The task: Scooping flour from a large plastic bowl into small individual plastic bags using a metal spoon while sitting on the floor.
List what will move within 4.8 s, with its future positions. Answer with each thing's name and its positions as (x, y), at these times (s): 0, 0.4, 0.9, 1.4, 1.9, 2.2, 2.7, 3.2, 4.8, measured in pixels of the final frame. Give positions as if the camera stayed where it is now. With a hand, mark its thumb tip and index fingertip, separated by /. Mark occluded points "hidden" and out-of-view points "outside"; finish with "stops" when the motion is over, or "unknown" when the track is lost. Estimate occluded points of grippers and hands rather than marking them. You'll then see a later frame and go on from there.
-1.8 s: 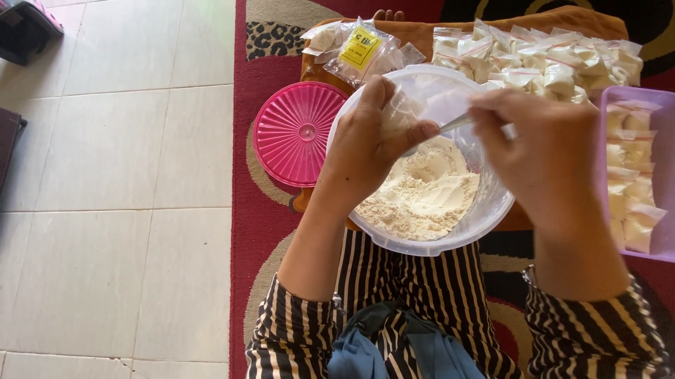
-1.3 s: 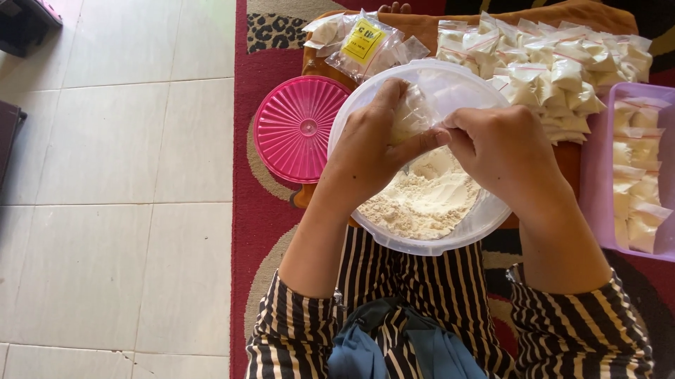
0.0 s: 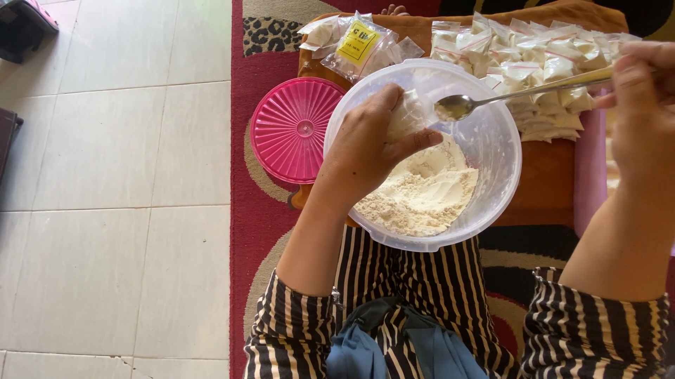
long metal spoon: (538, 89) (551, 86) hidden hidden hidden (450, 122) (569, 80) (546, 74) hidden
small clear plastic bag: (408, 116) (412, 117) (406, 108) (398, 104) (402, 105) (402, 105) (403, 108) (413, 114) (401, 99)
left hand: (442, 138)/(407, 104) (439, 142)/(410, 112) (430, 118)/(390, 79) (432, 118)/(394, 87) (434, 123)/(384, 77) (435, 123)/(390, 81) (437, 132)/(392, 77) (440, 139)/(413, 109) (436, 121)/(395, 86)
right hand: (631, 58)/(630, 53) (667, 61)/(640, 63) unknown

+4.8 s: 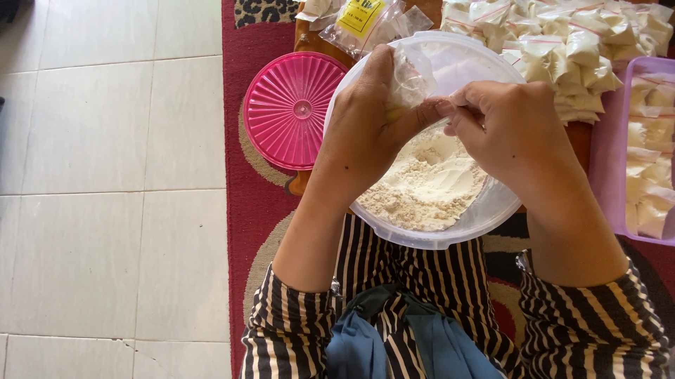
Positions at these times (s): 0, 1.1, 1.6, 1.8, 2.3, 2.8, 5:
long metal spoon: hidden hidden (550, 104) (516, 104) (448, 103) hidden (550, 97)
small clear plastic bag: (409, 84) (420, 102) (414, 106) (414, 100) (414, 93) (417, 100) (414, 94)
left hand: (449, 110)/(402, 68) (450, 130)/(420, 102) (451, 130)/(419, 101) (449, 121)/(415, 95) (447, 117)/(401, 67) (454, 130)/(417, 93) (452, 113)/(405, 63)

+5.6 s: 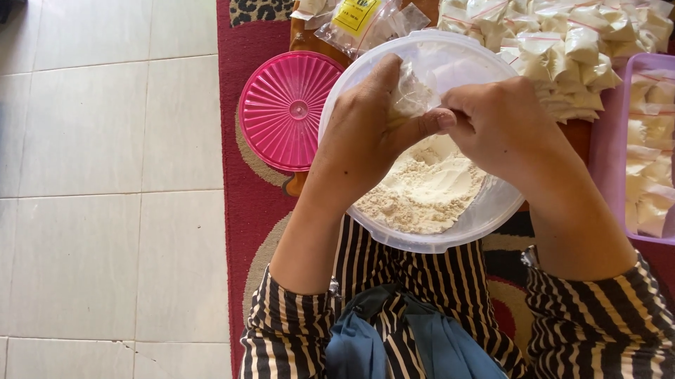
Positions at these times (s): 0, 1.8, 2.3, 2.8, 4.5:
long metal spoon: hidden (552, 91) (532, 80) hidden (572, 40)
left hand: (448, 123)/(409, 82) (455, 133)/(421, 84) (448, 114)/(410, 67) (454, 137)/(412, 86) (456, 131)/(416, 102)
right hand: (442, 118)/(443, 111) outside/(653, 119) (599, 52)/(615, 38) (447, 126)/(453, 117) outside

